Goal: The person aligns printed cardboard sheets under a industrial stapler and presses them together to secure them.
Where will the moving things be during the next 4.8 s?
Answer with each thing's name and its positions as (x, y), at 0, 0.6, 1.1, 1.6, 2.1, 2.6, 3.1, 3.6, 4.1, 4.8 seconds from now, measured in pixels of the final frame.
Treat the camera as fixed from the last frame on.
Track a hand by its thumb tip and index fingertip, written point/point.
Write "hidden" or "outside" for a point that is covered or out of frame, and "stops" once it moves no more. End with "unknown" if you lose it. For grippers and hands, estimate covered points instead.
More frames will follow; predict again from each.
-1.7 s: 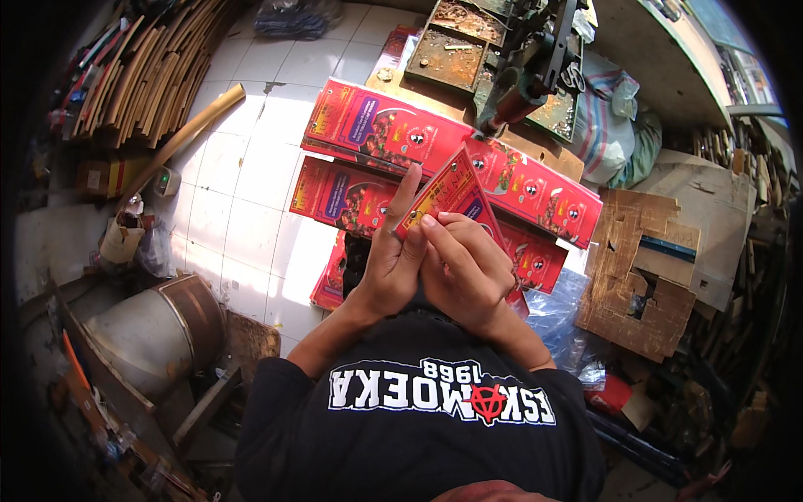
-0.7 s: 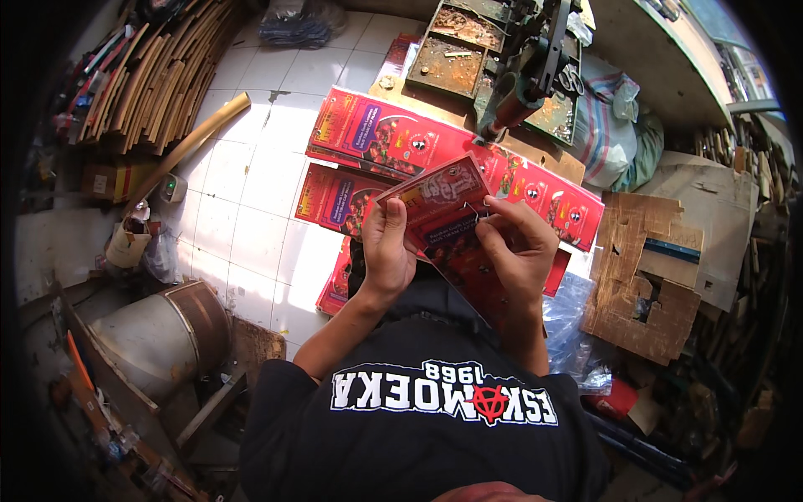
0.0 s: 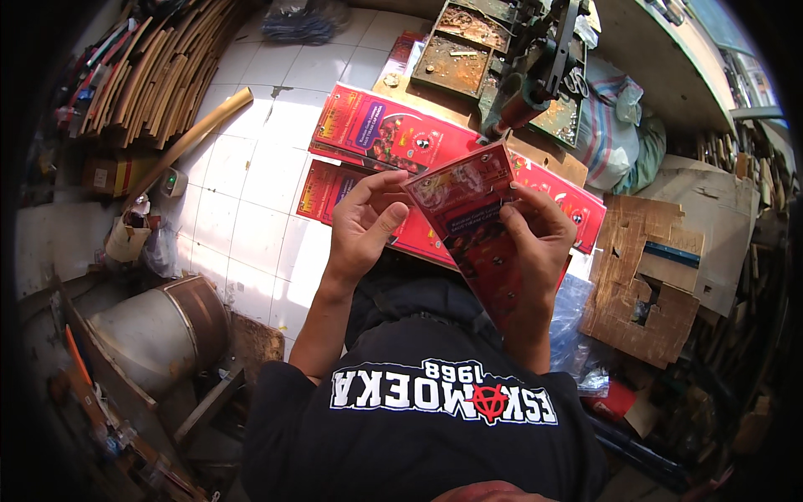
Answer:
red printed cardboard strip: (487, 245) (484, 254) (475, 258) (476, 257) (465, 258) (449, 262) (446, 270) (443, 271) (446, 262) (448, 266)
small bent metal wire hook: (503, 201) (503, 205) (490, 212) (491, 209) (475, 209) (475, 210) hidden hidden hidden hidden
left hand: (405, 209)/(403, 173) (394, 211)/(435, 196) (403, 220)/(411, 221) (318, 157)/(327, 167) (422, 250)/(425, 160) (427, 242)/(432, 182) (430, 252)/(434, 186) (427, 255)/(431, 192) (429, 245)/(434, 192) (435, 250)/(438, 190)
right hand: (504, 210)/(513, 184) (506, 210)/(510, 186) (494, 220)/(500, 195) (496, 218)/(500, 195) (481, 221)/(488, 192) (476, 213)/(484, 197) (471, 223)/(474, 210) (463, 231)/(457, 213) (474, 219)/(475, 202) (470, 224)/(467, 206)

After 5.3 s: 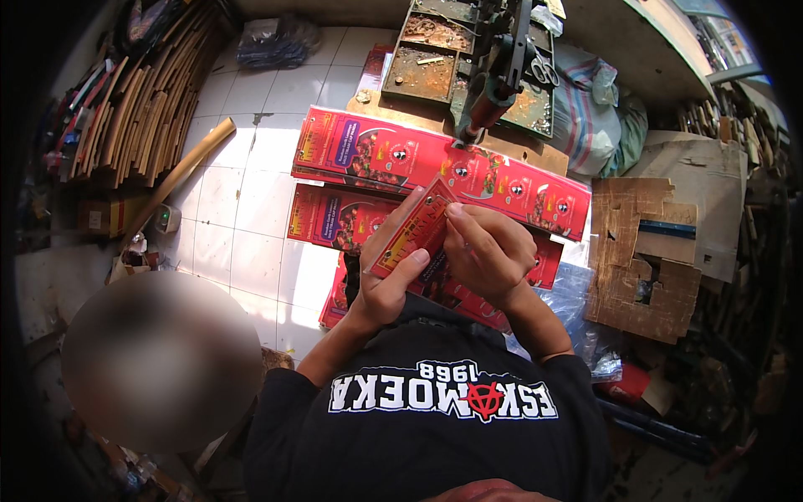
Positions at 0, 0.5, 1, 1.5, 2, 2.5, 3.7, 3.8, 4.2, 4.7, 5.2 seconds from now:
red printed cardboard strip: (438, 269) (437, 274) (435, 271) (435, 268) (428, 267) (436, 267) (390, 261) (383, 265) (384, 258) (385, 260) (395, 261)
small bent metal wire hook: hidden hidden hidden hidden hidden (453, 219) (398, 258) (391, 256) (383, 258) (388, 260) (399, 265)
left hand: (422, 253)/(418, 195) (421, 262)/(417, 198) (418, 258)/(415, 197) (418, 253)/(415, 197) (412, 247)/(417, 214) (412, 242)/(410, 211) (348, 190)/(412, 201) (348, 193)/(413, 204) (353, 198)/(417, 203) (356, 200)/(410, 206) (373, 184)/(405, 209)
right hand: (459, 223)/(454, 206) (450, 231)/(442, 213) (451, 229)/(446, 215) (451, 224)/(453, 209) (446, 223)/(440, 207) (453, 224)/(461, 202) (412, 279)/(415, 253) (410, 279)/(415, 254) (400, 279)/(396, 258) (407, 282)/(401, 270) (406, 291)/(417, 292)

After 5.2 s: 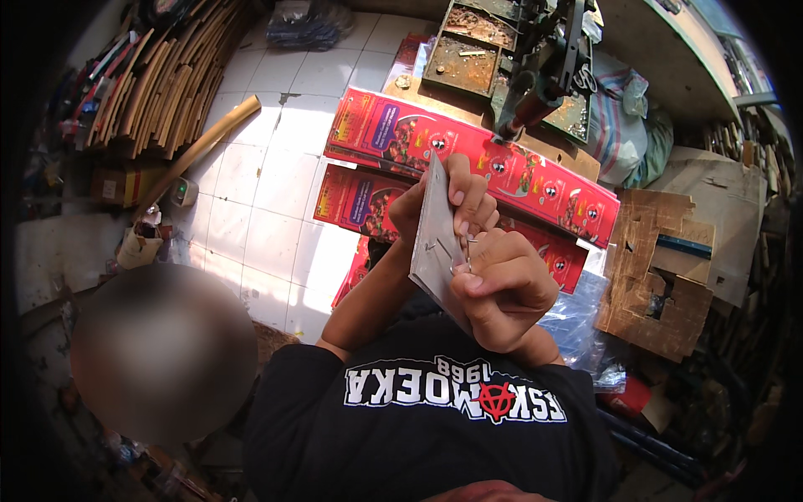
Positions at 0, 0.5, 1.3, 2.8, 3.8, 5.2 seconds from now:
red printed cardboard strip: (437, 251) (430, 250) (423, 246) (442, 264) (429, 271) (468, 235)
left hand: (421, 170)/(451, 199) (425, 177)/(450, 211) (415, 179)/(444, 201) (379, 198)/(409, 192) (356, 194)/(372, 196) (372, 191)/(374, 175)
right hand: (451, 283)/(465, 285) (439, 296)/(454, 310) (434, 286)/(449, 296) (489, 217)/(487, 194) (561, 254)/(567, 255) (576, 322)/(568, 316)

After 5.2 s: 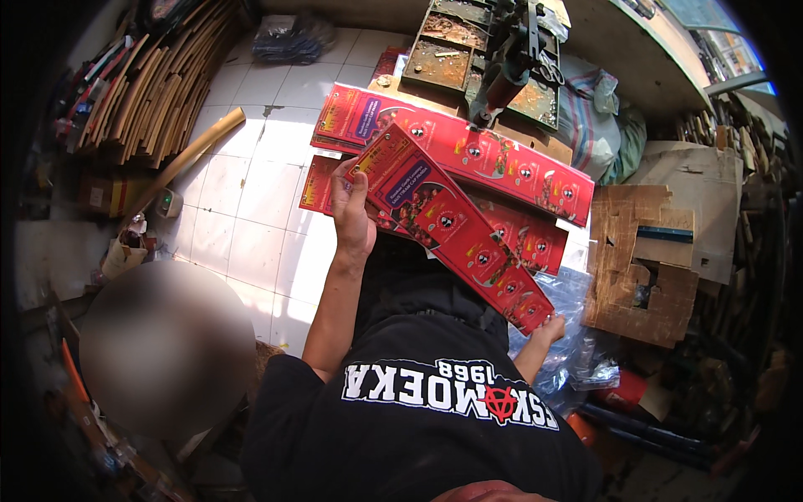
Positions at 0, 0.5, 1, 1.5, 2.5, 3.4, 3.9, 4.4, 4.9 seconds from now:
red printed cardboard strip: (449, 226) (459, 228) (465, 158) (455, 148) stops
red printed cardboard strip: (489, 223) (489, 223) (489, 223) (489, 223) (440, 214) (442, 163) (444, 151) (450, 162) (464, 179)
small bent metal wire hook: hidden hidden hidden hidden hidden (450, 183) (456, 176) (435, 175) (432, 174)
left hand: (357, 172)/(359, 160) (341, 182)/(348, 183) (322, 142)/(310, 136) (339, 148)/(327, 126) (311, 196)/(302, 171) (383, 176)/(400, 154) (401, 177)/(418, 145) (416, 184)/(406, 159) (408, 181)/(399, 156)
right hand: (563, 312)/(554, 308) (600, 298)/(594, 294) (628, 200)/(623, 201) (594, 214)/(591, 215) (576, 267)/(572, 269) (460, 184)/(458, 168) (463, 177)/(464, 155) (448, 182)/(449, 165) (444, 189)/(448, 166)

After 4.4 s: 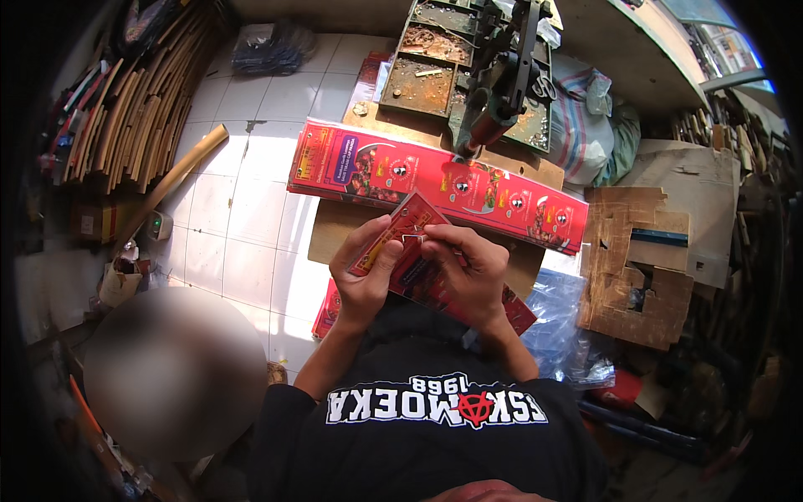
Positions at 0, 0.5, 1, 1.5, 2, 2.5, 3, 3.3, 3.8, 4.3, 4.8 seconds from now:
red printed cardboard strip: (420, 270) (427, 271) (424, 280) (424, 282) (424, 281) (424, 281) (424, 279) (423, 281) stops
small bent metal wire hook: (413, 237) (410, 235) (433, 233) hidden hidden hidden hidden hidden hidden hidden hidden
left hand: (394, 246)/(383, 218) (386, 240)/(376, 211) (391, 249)/(399, 210) (398, 253)/(401, 213) (401, 256)/(401, 215) (400, 254)/(403, 217) (401, 253)/(403, 217) (401, 254)/(405, 219) (408, 275)/(405, 235) (408, 275)/(403, 228) (400, 272)/(410, 227)
right hand: (427, 244)/(428, 227) (423, 249)/(427, 226) (438, 239)/(448, 220) (438, 236)/(449, 223) (440, 235)/(450, 224) (436, 240)/(451, 221) (436, 240)/(448, 223) (436, 239)/(445, 226) (435, 256)/(436, 246) (435, 248)/(443, 241) (434, 249)/(445, 233)

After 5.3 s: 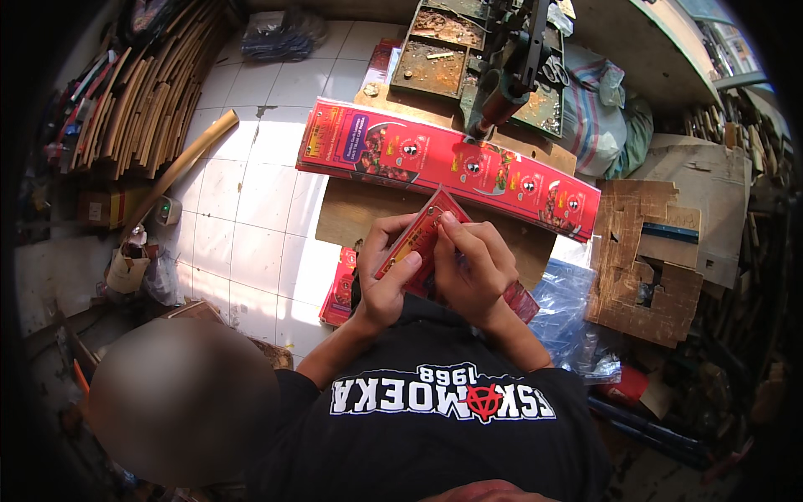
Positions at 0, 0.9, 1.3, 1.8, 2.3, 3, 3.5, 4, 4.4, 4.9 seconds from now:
red printed cardboard strip: (428, 265) (455, 279) (458, 293) (457, 301) (453, 302) (481, 235) (462, 231) (464, 234) (467, 237) (468, 241)
small bent metal wire hook: hidden (449, 261) (442, 263) (434, 274) (427, 279) (487, 196) (472, 180) hidden hidden hidden
left hand: (412, 254)/(413, 213) (401, 278)/(428, 221) (400, 252)/(418, 222) (402, 246)/(405, 241) (399, 255)/(398, 250) (389, 210)/(401, 199) (412, 212)/(408, 176) (413, 219)/(409, 181) (417, 223)/(414, 187) (421, 227)/(420, 190)
right hand: (448, 227)/(449, 212) (460, 273)/(454, 252) (455, 275)/(446, 254) (446, 283)/(437, 261) (437, 288)/(428, 268) (487, 212)/(487, 186) (473, 196)/(479, 171) (437, 211)/(440, 191) (438, 216)/(442, 202) (435, 216)/(444, 204)

